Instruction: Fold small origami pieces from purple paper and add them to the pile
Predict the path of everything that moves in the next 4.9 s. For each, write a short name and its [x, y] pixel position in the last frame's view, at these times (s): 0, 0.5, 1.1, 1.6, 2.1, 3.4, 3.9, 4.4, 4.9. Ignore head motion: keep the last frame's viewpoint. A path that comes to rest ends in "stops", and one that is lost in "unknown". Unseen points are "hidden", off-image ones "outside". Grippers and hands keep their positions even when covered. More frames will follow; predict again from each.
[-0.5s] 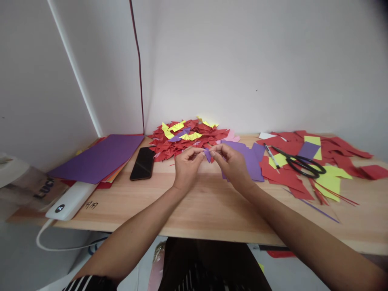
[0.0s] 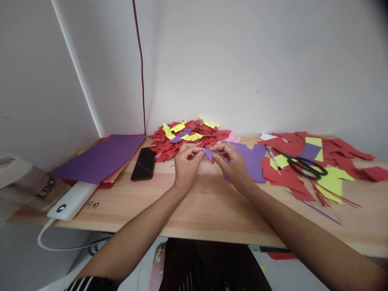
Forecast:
small folded purple paper: [208, 154] [210, 159] [211, 161] [211, 162] [209, 163] [211, 163] [210, 162] stops

